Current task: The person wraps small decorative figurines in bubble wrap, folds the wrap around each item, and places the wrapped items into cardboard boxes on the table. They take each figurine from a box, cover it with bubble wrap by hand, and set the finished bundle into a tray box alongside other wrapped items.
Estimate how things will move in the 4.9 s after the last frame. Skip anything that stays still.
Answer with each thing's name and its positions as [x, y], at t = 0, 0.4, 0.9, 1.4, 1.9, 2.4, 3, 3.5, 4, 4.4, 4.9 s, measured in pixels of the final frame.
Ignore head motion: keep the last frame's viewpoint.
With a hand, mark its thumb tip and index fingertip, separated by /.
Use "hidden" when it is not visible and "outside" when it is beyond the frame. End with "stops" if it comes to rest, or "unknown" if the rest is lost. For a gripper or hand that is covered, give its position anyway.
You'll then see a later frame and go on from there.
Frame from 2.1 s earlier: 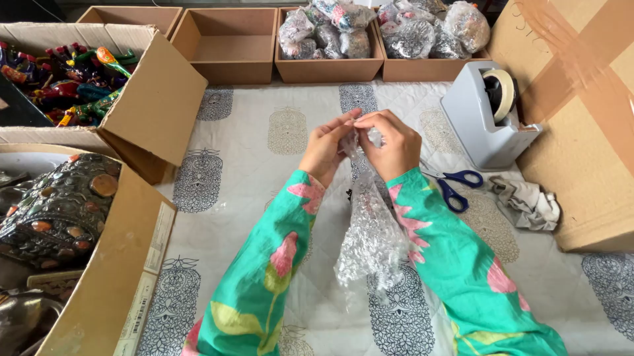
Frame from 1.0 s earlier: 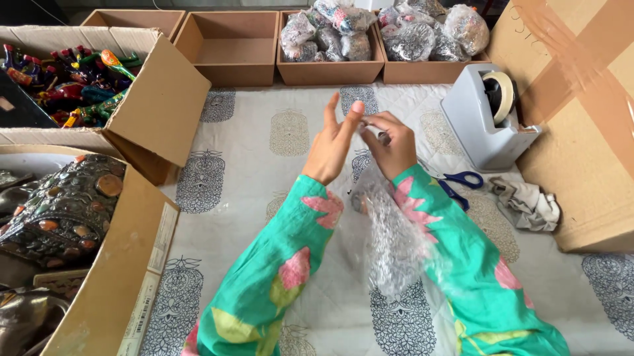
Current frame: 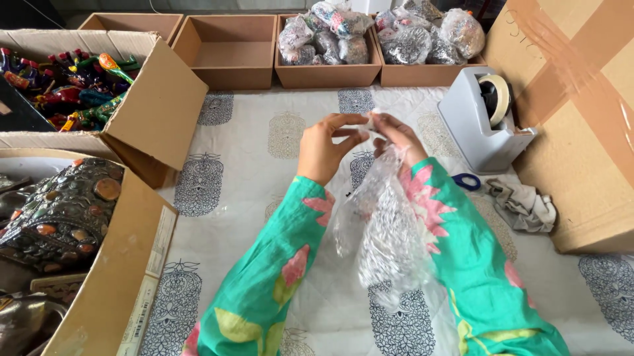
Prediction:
clear bubble wrap sheet: [384, 225] [387, 237] [375, 232] [355, 192] [358, 193] [382, 230] [370, 191] [362, 183] [379, 148] [324, 156] [360, 159]
left hand: [367, 136]/[364, 121] [360, 133]/[357, 112] [370, 106]/[362, 102] outside outside [371, 169]/[359, 140] [350, 175]/[353, 151] [364, 157]/[343, 134] [350, 139]/[353, 109] [298, 136]/[305, 134] [321, 124]/[328, 133]
right hand: [379, 118]/[369, 118] [376, 122]/[360, 130] [372, 114]/[359, 115] [368, 118]/[364, 107] [374, 119]/[370, 106] [370, 114]/[364, 116] [404, 108]/[398, 107] [407, 107]/[405, 108] [431, 95]/[428, 95] [381, 142]/[401, 105] [383, 112]/[375, 111]

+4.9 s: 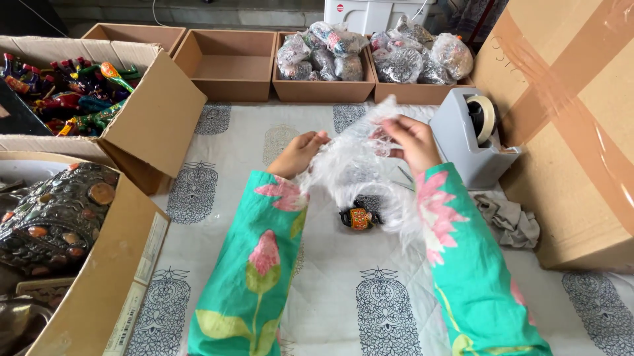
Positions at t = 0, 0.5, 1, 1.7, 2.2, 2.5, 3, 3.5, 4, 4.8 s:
clear bubble wrap sheet: [362, 170] [367, 202] [356, 212] [348, 209] [352, 210] [350, 205] [362, 201] [364, 198] [342, 209] [325, 200]
left hand: [324, 136]/[330, 145] [367, 180]/[349, 140] [346, 149]/[343, 146] [327, 142]/[322, 143] [316, 160]/[317, 151] [296, 162]/[302, 154] [347, 182]/[343, 162] [352, 202]/[339, 156] [348, 174]/[315, 130] [301, 235]/[292, 174]
right hand: [385, 126]/[377, 125] [386, 142]/[375, 133] [359, 150]/[365, 126] [348, 167]/[366, 127] [393, 147]/[387, 138] [394, 154]/[393, 145] [402, 153]/[400, 129] [402, 168]/[401, 161] [388, 229]/[385, 187] [411, 191]/[414, 182]

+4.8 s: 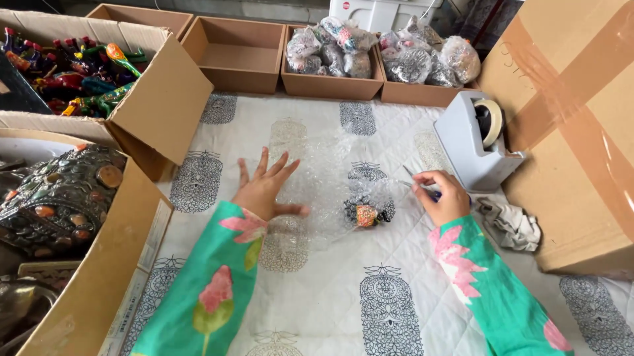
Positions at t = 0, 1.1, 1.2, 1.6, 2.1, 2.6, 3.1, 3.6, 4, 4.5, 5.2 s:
clear bubble wrap sheet: [332, 193] [340, 207] [359, 213] [343, 210] [343, 210] [343, 210] [360, 209] [360, 206] [357, 208] [345, 203] [345, 203]
black and orange elephant figurine: [366, 215] [452, 156] [408, 173] [367, 209] [358, 211] [355, 225] [355, 225] [355, 225] [355, 225] [356, 227] [367, 231]
left hand: [304, 227]/[297, 167] [333, 235]/[314, 178] [347, 246]/[331, 184] [331, 239]/[315, 175] [310, 226]/[294, 170] [344, 228]/[324, 164] [347, 251]/[328, 181] [348, 254]/[329, 182] [348, 260]/[330, 183] [357, 261]/[335, 179] [353, 271]/[338, 185]
right hand: [414, 189]/[418, 180] [445, 170]/[464, 150] [407, 189]/[424, 169] [375, 223]/[382, 204] [368, 219]/[381, 202] [408, 227]/[403, 206] [424, 216]/[416, 200] [428, 219]/[425, 205] [406, 204]/[413, 184] [361, 242]/[354, 214] [380, 221]/[378, 210]

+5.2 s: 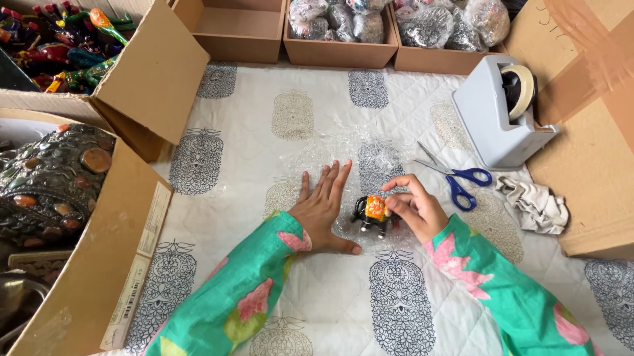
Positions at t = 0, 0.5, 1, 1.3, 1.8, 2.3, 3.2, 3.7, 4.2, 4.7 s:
clear bubble wrap sheet: [352, 183] [352, 183] [352, 183] [357, 183] [360, 178] [371, 178] [376, 190] [376, 196] [371, 197] [375, 201]
black and orange elephant figurine: [374, 212] [368, 205] [371, 201] [371, 202] [378, 198] [372, 200] [378, 205] [380, 208] [374, 208] [376, 213]
left hand: [360, 255]/[345, 164] [359, 256]/[348, 165] [394, 273]/[383, 237] [372, 252]/[371, 249] [370, 225]/[366, 214] [368, 217]/[366, 198] [374, 211]/[393, 200] [381, 225]/[379, 193] [373, 219]/[374, 192] [371, 210]/[375, 188]
right hand: [390, 202]/[387, 190] [377, 215]/[375, 189] [380, 220]/[376, 187] [377, 212]/[381, 186] [383, 230]/[379, 187] [388, 205]/[387, 198] [399, 195]/[395, 190] [397, 194]/[394, 192] [385, 220]/[392, 194] [386, 232]/[386, 188]

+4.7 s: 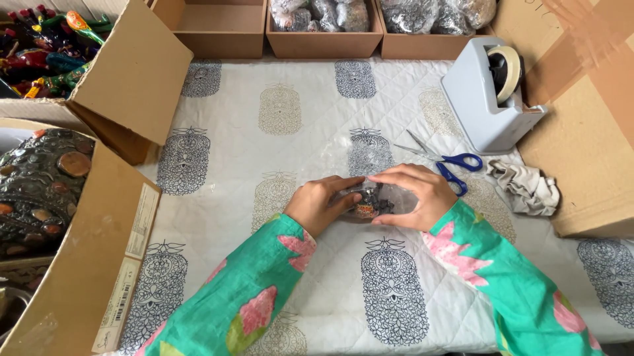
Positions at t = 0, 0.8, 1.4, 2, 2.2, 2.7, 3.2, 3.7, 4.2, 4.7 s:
clear bubble wrap sheet: [365, 192] [355, 191] [362, 192] [357, 194] [362, 190] [361, 187] [357, 193] [354, 189] [356, 187] [360, 176]
black and orange elephant figurine: [367, 204] [366, 201] [367, 201] [364, 201] [363, 192] [367, 186] [367, 186] [363, 183] [362, 182] [361, 175]
left hand: [359, 201]/[363, 179] [340, 178]/[337, 158] [357, 220]/[359, 182] [358, 222]/[356, 183] [359, 209]/[354, 177] [351, 204]/[345, 180] [340, 188]/[340, 185] [326, 174]/[326, 152] [356, 210]/[350, 164] [337, 183]/[337, 163]
right hand: [376, 222]/[373, 178] [377, 218]/[373, 181] [381, 228]/[376, 184] [366, 223]/[368, 171] [371, 212]/[370, 175] [375, 199]/[374, 170] [381, 187]/[381, 175] [374, 181]/[377, 173] [375, 186]/[369, 164] [377, 183]/[379, 169]

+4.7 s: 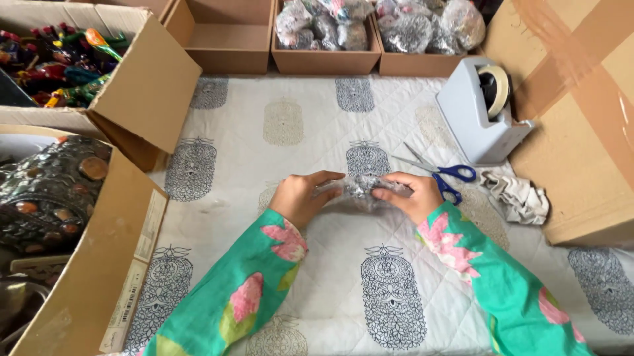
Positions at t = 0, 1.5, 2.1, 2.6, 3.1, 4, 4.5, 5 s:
clear bubble wrap sheet: [361, 188] [350, 172] [348, 175] [350, 179] [320, 164] [321, 158] [325, 157] [352, 166]
black and orange elephant figurine: [362, 187] [355, 173] [356, 180] [354, 182] [346, 178] [345, 172] [350, 174] [363, 167]
left hand: [339, 193]/[339, 175] [348, 170]/[347, 177] [350, 172]/[354, 177] [335, 167]/[344, 168] [343, 169]/[344, 184] [347, 172]/[348, 180] [342, 169]/[348, 174] [351, 173]/[313, 136]
right hand: [377, 194]/[380, 182] [406, 190]/[396, 174] [388, 209]/[384, 165] [418, 200]/[406, 180] [350, 196]/[350, 172] [358, 188]/[355, 183] [354, 193]/[349, 165] [370, 178]/[371, 157]

